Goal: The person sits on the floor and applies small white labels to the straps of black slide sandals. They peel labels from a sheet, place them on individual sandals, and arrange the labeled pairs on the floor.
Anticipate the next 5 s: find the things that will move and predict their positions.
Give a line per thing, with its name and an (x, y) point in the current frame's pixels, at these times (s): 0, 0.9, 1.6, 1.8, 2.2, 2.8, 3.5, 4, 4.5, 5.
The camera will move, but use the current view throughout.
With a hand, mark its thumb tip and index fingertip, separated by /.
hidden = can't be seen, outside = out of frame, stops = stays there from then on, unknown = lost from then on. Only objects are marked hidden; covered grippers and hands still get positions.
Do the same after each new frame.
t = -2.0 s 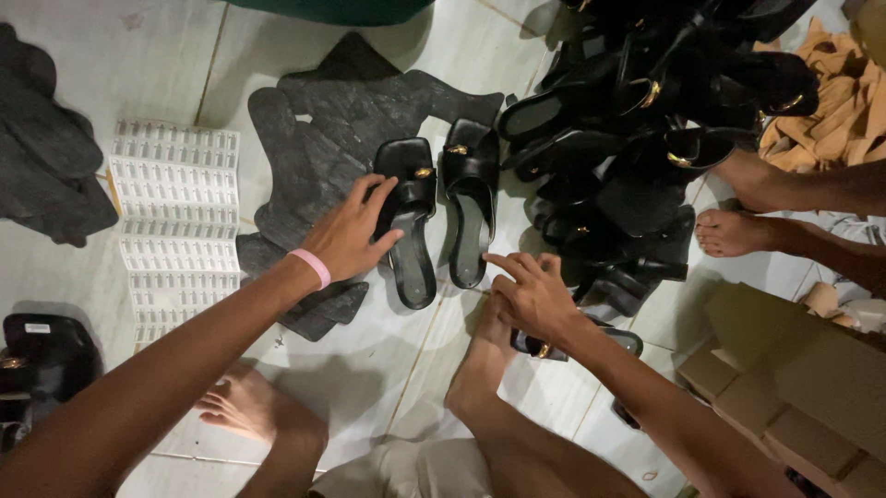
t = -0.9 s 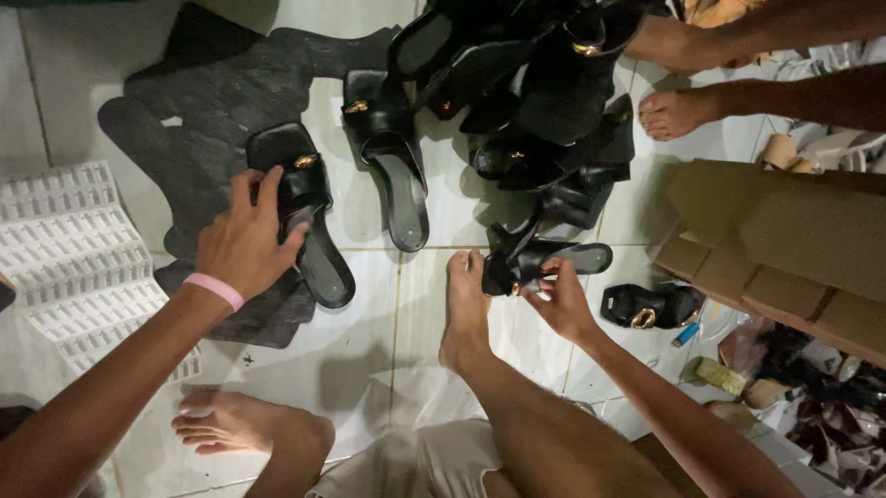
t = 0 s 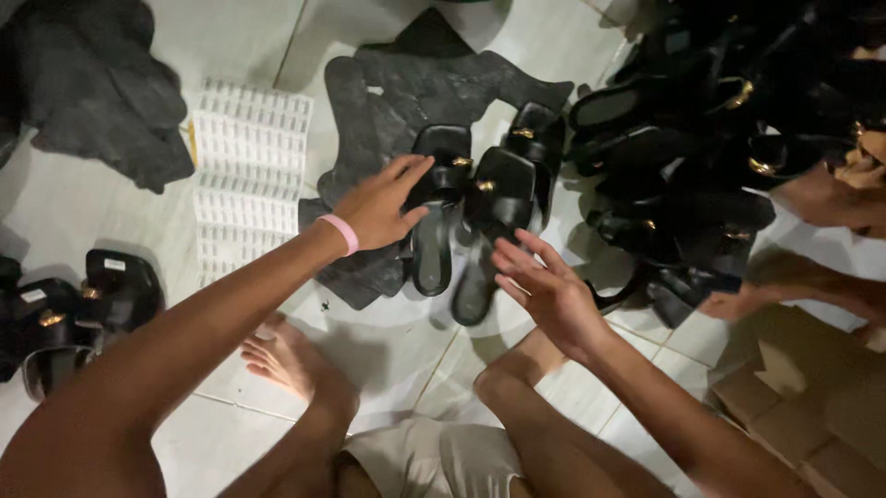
black slide sandal with gold buckle: (436, 208) (428, 208) (420, 237) (405, 256) (399, 257) (404, 257) stops
black slide sandal with gold buckle: (490, 232) (488, 231) (548, 209) stops
black slide sandal with gold buckle: hidden hidden hidden hidden outside outside (656, 56) (581, 90) (473, 96) (458, 83)
left hand: (423, 211)/(428, 156) (409, 215)/(419, 161) (411, 236)/(419, 184) (403, 252)/(417, 206) (417, 251)/(431, 202) (452, 231)/(451, 189) (603, 127)/(607, 27) (485, 78)/(534, 88) (457, 155)/(436, 113) (431, 149)/(409, 119)
right hand: (528, 266)/(521, 239) (507, 273)/(529, 228) (575, 253)/(591, 223) (613, 241)/(618, 209) (646, 83)/(642, 28) outside (776, 39)/outside (767, 49)/outside outside outside

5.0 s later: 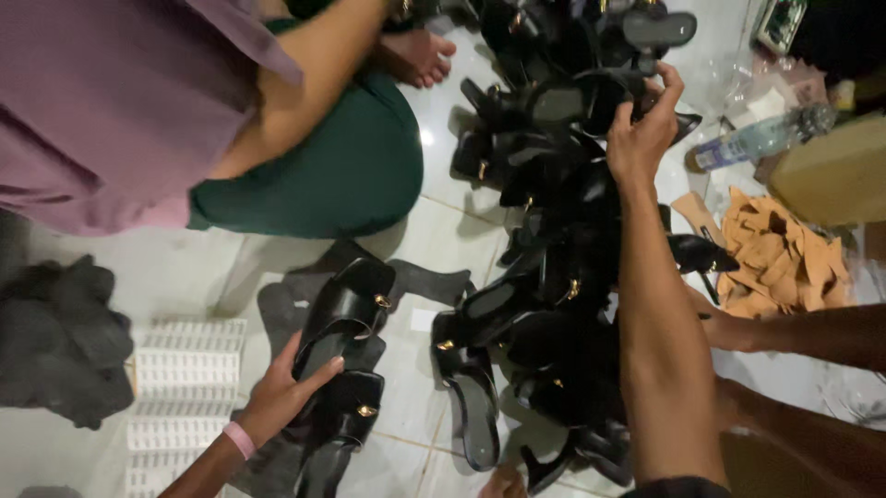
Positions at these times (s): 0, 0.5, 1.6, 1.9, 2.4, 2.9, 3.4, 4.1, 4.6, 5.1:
black slide sandal with gold buckle: (341, 321) (215, 422) (179, 435) stops
black slide sandal with gold buckle: (637, 111) (592, 164) (377, 472) outside stops
sheet of white labels: (184, 404) (184, 404) (184, 404) (184, 404) (193, 403) (107, 447) (146, 464) (122, 484) outside outside
left hand: (336, 365)/(322, 334) (247, 412)/(251, 385) (203, 428)/(199, 402) (143, 469)/(141, 447) (155, 448)/(111, 432) (83, 483)/(90, 457) outside/(195, 458) (212, 489)/(231, 452) (212, 487)/(232, 452) (200, 475)/(213, 444)
right hand: (630, 88)/(663, 43) (592, 185)/(583, 139) (396, 486)/(388, 432) (404, 491)/(383, 446) (365, 442)/(352, 412) (345, 450)/(336, 421) (228, 494)/(197, 458) (241, 491)/(195, 489) outside (269, 490)/(236, 497)

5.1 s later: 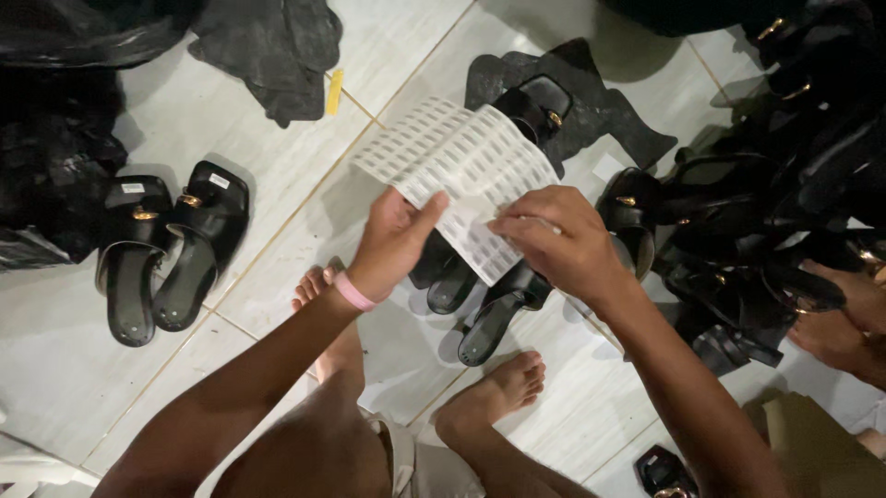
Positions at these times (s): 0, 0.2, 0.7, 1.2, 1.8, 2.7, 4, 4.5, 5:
black slide sandal with gold buckle: (454, 281) (454, 281) (454, 281) (454, 281) (454, 281) (454, 281) (500, 244) stops
sheet of white labels: (458, 177) (411, 148) (407, 185) stops
small white label: hidden hidden (545, 251) (540, 250) (534, 250) (549, 207) (536, 200) stops
small white label: hidden hidden (583, 200) (563, 212) (557, 218) (568, 202) hidden (587, 204) (598, 235)
left hand: (439, 198)/(444, 178) (371, 172)/(369, 153) (465, 252)/(469, 235) (512, 271)/(539, 261) (514, 252)/(516, 248) (515, 250)/(522, 213) (521, 263)/(527, 198) (513, 265)/(527, 198) (513, 264)/(531, 198)
right hand: (513, 234)/(502, 223) (552, 230)/(566, 183) (573, 270)/(593, 204) (566, 276)/(567, 216) (539, 265)/(564, 224) (547, 216)/(572, 201) (536, 202)/(586, 184) (594, 227)/(593, 206) (613, 254)/(608, 240)

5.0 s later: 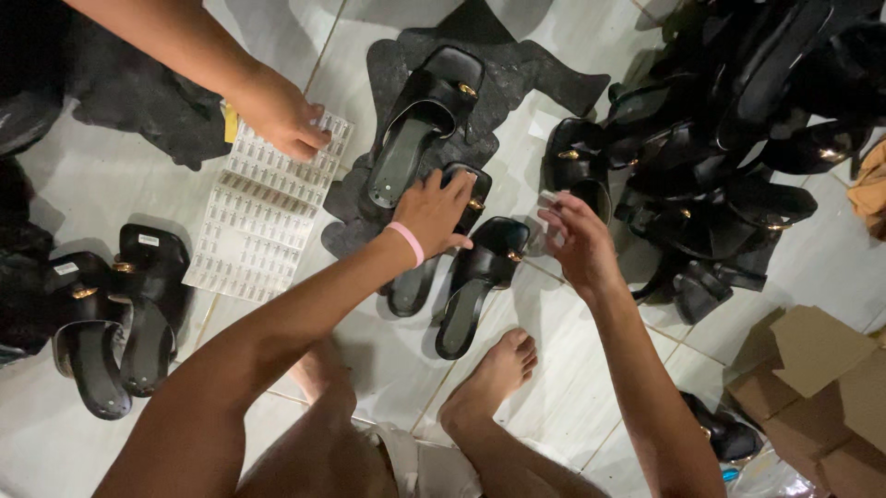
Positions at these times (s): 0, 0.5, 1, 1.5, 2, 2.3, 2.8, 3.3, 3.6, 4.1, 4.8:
black slide sandal with gold buckle: (438, 238) (438, 238) (443, 220) stops
small white label: (547, 195) (542, 201) (537, 209) (514, 211) (508, 215) (500, 242) (497, 252) (499, 250) (515, 235) (507, 230) (508, 229)
left hand: (469, 245)/(469, 173) (482, 238)/(478, 202) (503, 234)/(506, 219) (509, 234)/(509, 227) (504, 228)/(502, 224) (489, 246)/(485, 242) (471, 261)/(473, 255) (480, 259)/(482, 238) (479, 292)/(493, 250) (469, 282)/(496, 247) (469, 285)/(501, 243)
right hand: (565, 211)/(559, 197) (559, 220)/(561, 209) (546, 253)/(540, 211) (524, 279)/(516, 213) (496, 286)/(511, 223) (526, 260)/(542, 231) (504, 262)/(508, 250) (513, 262)/(516, 254) (526, 239)/(528, 239) (519, 230)/(523, 231) (512, 230)/(533, 213)

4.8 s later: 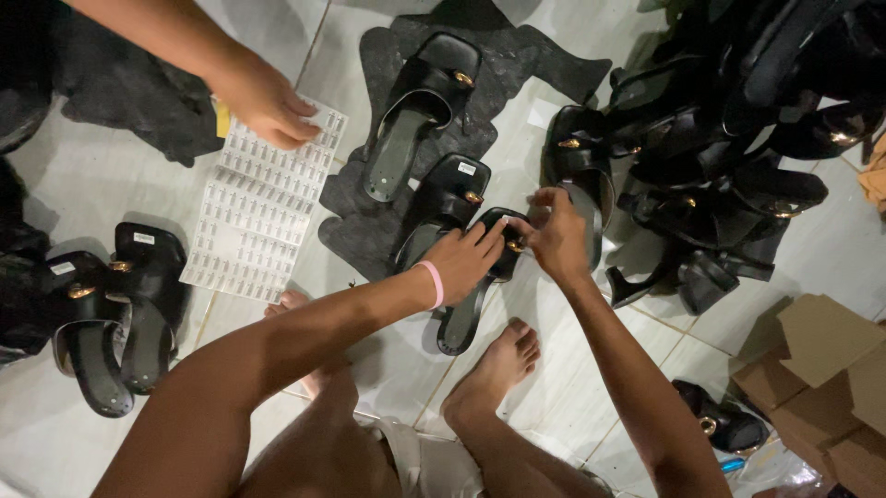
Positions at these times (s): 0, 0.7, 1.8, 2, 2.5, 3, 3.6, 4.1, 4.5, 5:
sheet of white labels: (263, 198) (263, 198) (263, 198) (256, 177) (241, 197) (250, 190) (261, 201) (240, 214) (229, 215) (227, 215)
left hand: (469, 278)/(500, 235) (404, 255)/(408, 235) (209, 167)/(182, 150) (240, 159)/(187, 137) (255, 192)/(262, 168) (294, 157)/(271, 71) (307, 164)/(296, 83) (310, 162)/(284, 97) (304, 155)/(318, 138) (313, 145)/(328, 132)
right hand: (511, 222)/(533, 203) (518, 211)/(520, 196) (509, 211)/(501, 187) (519, 212)/(514, 179) (333, 160)/(321, 129) (303, 152)/(268, 76) (312, 153)/(278, 85) (320, 165)/(284, 114) (316, 171)/(299, 116) (309, 173)/(288, 132)

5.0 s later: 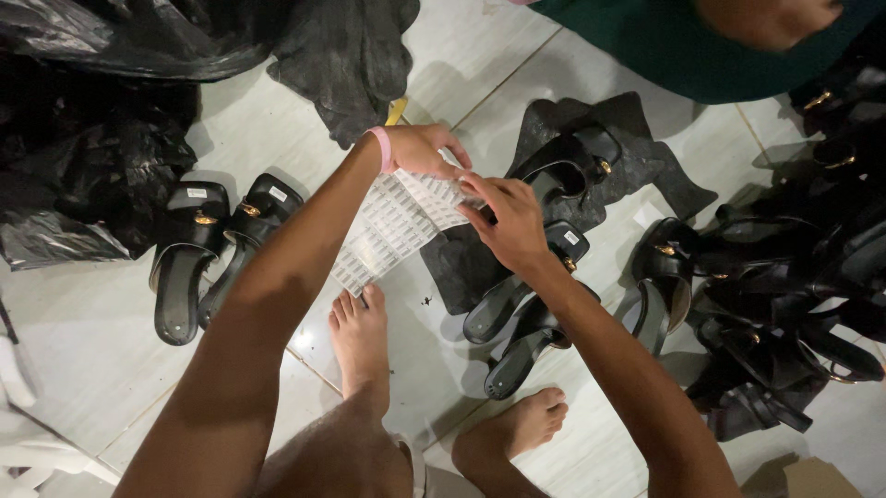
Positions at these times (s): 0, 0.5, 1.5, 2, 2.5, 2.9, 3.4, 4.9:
black slide sandal with gold buckle: (568, 166) (568, 166) (568, 166) (568, 166) (568, 166) (563, 184) (581, 227) (601, 268)
sheet of white labels: (399, 219) (405, 217) (451, 233) stops
small white label: hidden (469, 188) (560, 234) (573, 262) (617, 233) (648, 213) (659, 214) (680, 225)
left hand: (465, 181)/(473, 173) (469, 172)/(479, 156) (560, 243)/(555, 239) (545, 261)/(548, 258) (569, 257)/(570, 228) (579, 191)/(567, 116) (571, 231)/(575, 185) (590, 279)/(600, 223)
right hand: (457, 204)/(463, 167) (472, 206)/(474, 177) (560, 281)/(592, 230) (575, 277)/(602, 252) (591, 266)/(617, 242) (657, 213)/(682, 198) (674, 224)/(725, 197) (688, 236)/(809, 231)

